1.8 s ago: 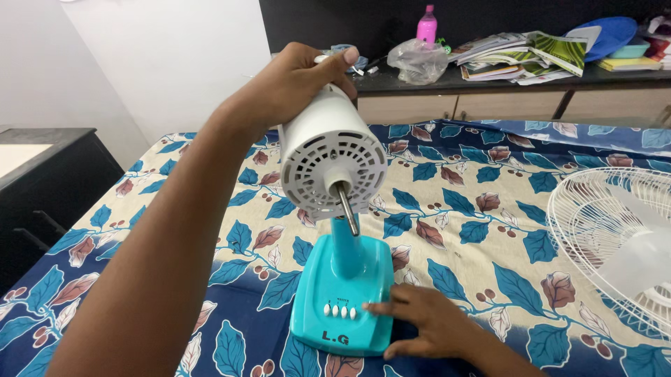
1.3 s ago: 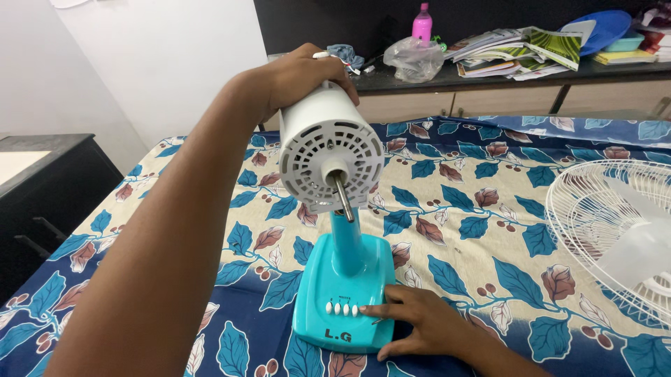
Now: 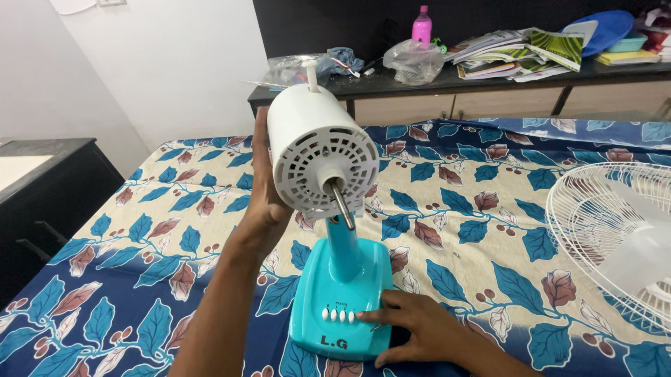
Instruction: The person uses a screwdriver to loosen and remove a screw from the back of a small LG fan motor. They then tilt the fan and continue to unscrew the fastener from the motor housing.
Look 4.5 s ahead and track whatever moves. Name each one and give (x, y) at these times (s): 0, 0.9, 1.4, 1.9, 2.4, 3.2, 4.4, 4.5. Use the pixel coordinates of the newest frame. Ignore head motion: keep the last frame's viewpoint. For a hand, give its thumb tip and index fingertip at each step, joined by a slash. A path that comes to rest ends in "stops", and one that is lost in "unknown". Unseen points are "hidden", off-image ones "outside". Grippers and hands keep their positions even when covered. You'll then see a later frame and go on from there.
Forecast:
green screwdriver: (380, 327) (379, 324) (386, 319) (394, 315) (402, 309) (403, 180) stops
left hand: (274, 217)/(260, 111) (323, 220)/(258, 108) (302, 194)/(265, 104) (302, 169)/(271, 101) (304, 182)/(257, 115) (281, 180)/(243, 111) (276, 173)/(254, 113) (281, 184)/(242, 118)
right hand: (381, 368)/(361, 317) (380, 366)/(360, 314) (379, 366)/(360, 315) (382, 369)/(362, 318) (372, 318)/(365, 288) (357, 158)/(361, 137) (354, 160)/(355, 134) (353, 158)/(354, 134)

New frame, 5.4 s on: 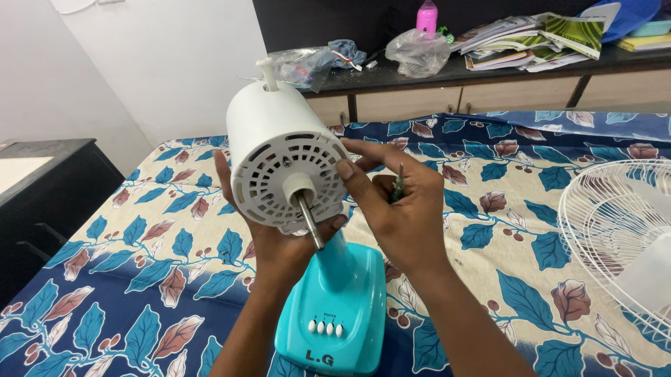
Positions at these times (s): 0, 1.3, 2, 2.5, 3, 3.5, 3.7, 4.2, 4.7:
turquoise table fan with white motor: (306, 207) (311, 220) (312, 211) (313, 195) (313, 190) stops
green screwdriver: (397, 186) hidden outside (314, 321) (309, 327) (353, 309) (392, 292) (417, 325) (417, 325)
left hand: (349, 221)/(215, 157) (341, 221)/(269, 153) (344, 218)/(281, 135) (345, 207)/(282, 112) (342, 199)/(283, 111) (341, 202)/(277, 114) stops
right hand: (344, 173)/(347, 145) (365, 236)/(364, 213) (385, 240)/(382, 221) (393, 243)/(390, 225) (381, 258)/(379, 241) (400, 252)/(391, 238) (419, 280)/(409, 262) (476, 272)/(473, 261) (457, 257)/(458, 255)

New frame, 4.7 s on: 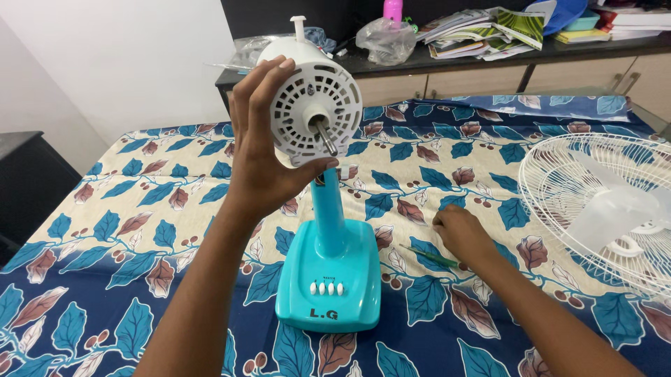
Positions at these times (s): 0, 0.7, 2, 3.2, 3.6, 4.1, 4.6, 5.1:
turquoise table fan with white motor: (320, 150) (320, 150) (317, 156) (318, 161) (320, 165) stops
green screwdriver: (431, 257) (431, 257) (431, 257) (431, 257) (431, 257) (431, 257) (440, 255) (409, 176)
small metal screw: (433, 225) (423, 217) (334, 124) hidden hidden (342, 131) stops
left hand: (341, 166)/(288, 72) (342, 167)/(288, 75) (335, 169)/(283, 81) (342, 172)/(286, 89) (341, 173)/(289, 98) stops
right hand: (437, 227)/(437, 225) (426, 219)/(426, 213) (337, 130)/(342, 118) (345, 132)/(345, 93) (341, 141)/(345, 99) (398, 140)/(389, 137) (439, 260)/(444, 254) (430, 192)/(434, 172)

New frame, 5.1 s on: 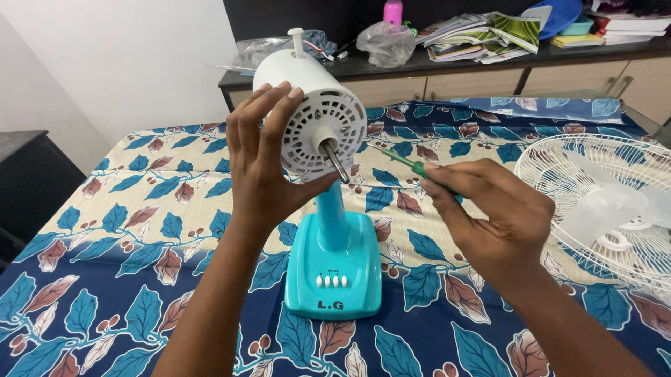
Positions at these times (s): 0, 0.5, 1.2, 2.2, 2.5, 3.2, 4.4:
green screwdriver: (413, 167) (384, 165) (370, 175) (376, 177) (363, 175) (361, 167) (364, 160)
left hand: (347, 170)/(297, 100) (344, 170)/(297, 100) (343, 174)/(298, 102) (348, 173)/(303, 103) (349, 169)/(304, 103) (346, 171)/(304, 105) (342, 168)/(287, 132)
right hand: (429, 185)/(433, 166) (392, 178)/(396, 157) (389, 180)/(392, 161) (376, 169)/(399, 163) (388, 167)/(386, 145) (396, 168)/(390, 153) (371, 150)/(374, 157)

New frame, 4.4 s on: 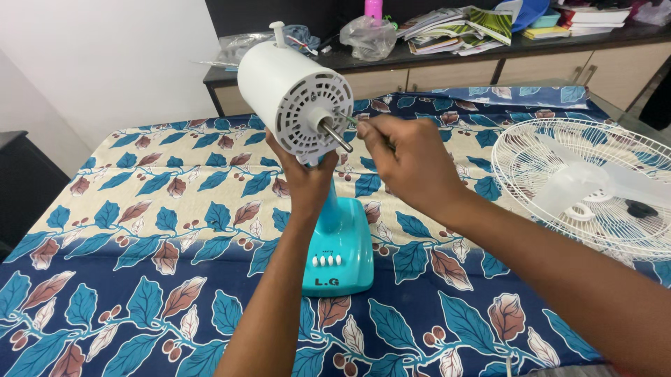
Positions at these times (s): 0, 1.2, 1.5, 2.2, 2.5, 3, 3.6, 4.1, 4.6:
green screwdriver: (356, 124) (356, 125) (356, 126) (351, 127) (357, 126) (354, 128) (377, 138) (354, 127) (355, 127)
left hand: (332, 151)/(280, 118) (334, 152)/(309, 130) (332, 153)/(311, 134) (331, 154)/(312, 133) (333, 153)/(312, 133) (333, 153)/(315, 133) (336, 154)/(321, 135) stops
right hand: (360, 128)/(362, 136) (366, 140)/(367, 127) (361, 129)/(366, 138) (365, 146)/(367, 128) (365, 124)/(353, 147) (370, 144)/(371, 122) (364, 138)/(368, 128) (359, 144)/(364, 129) (364, 133)/(352, 151)

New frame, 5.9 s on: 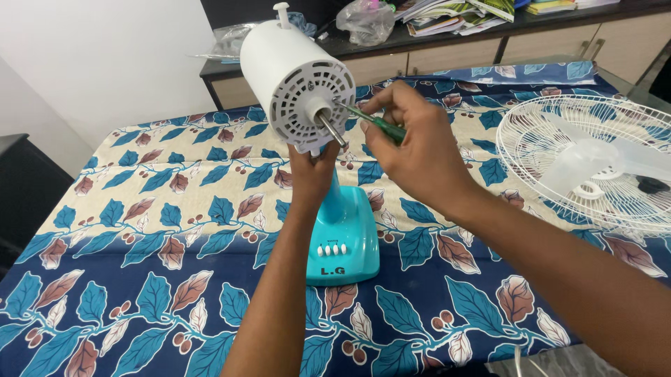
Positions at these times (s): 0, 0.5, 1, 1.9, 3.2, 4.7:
green screwdriver: (379, 124) (355, 114) (371, 127) (363, 124) (354, 109) (355, 117)
left hand: (335, 141)/(319, 123) (335, 142)/(321, 127) (333, 143)/(318, 126) (336, 143)/(323, 127) (335, 139)/(332, 132) (336, 139)/(328, 127)
right hand: (364, 123)/(368, 112) (363, 120)/(356, 133) (364, 133)/(364, 119) (360, 134)/(362, 113) (367, 110)/(354, 127) (371, 118)/(357, 136)

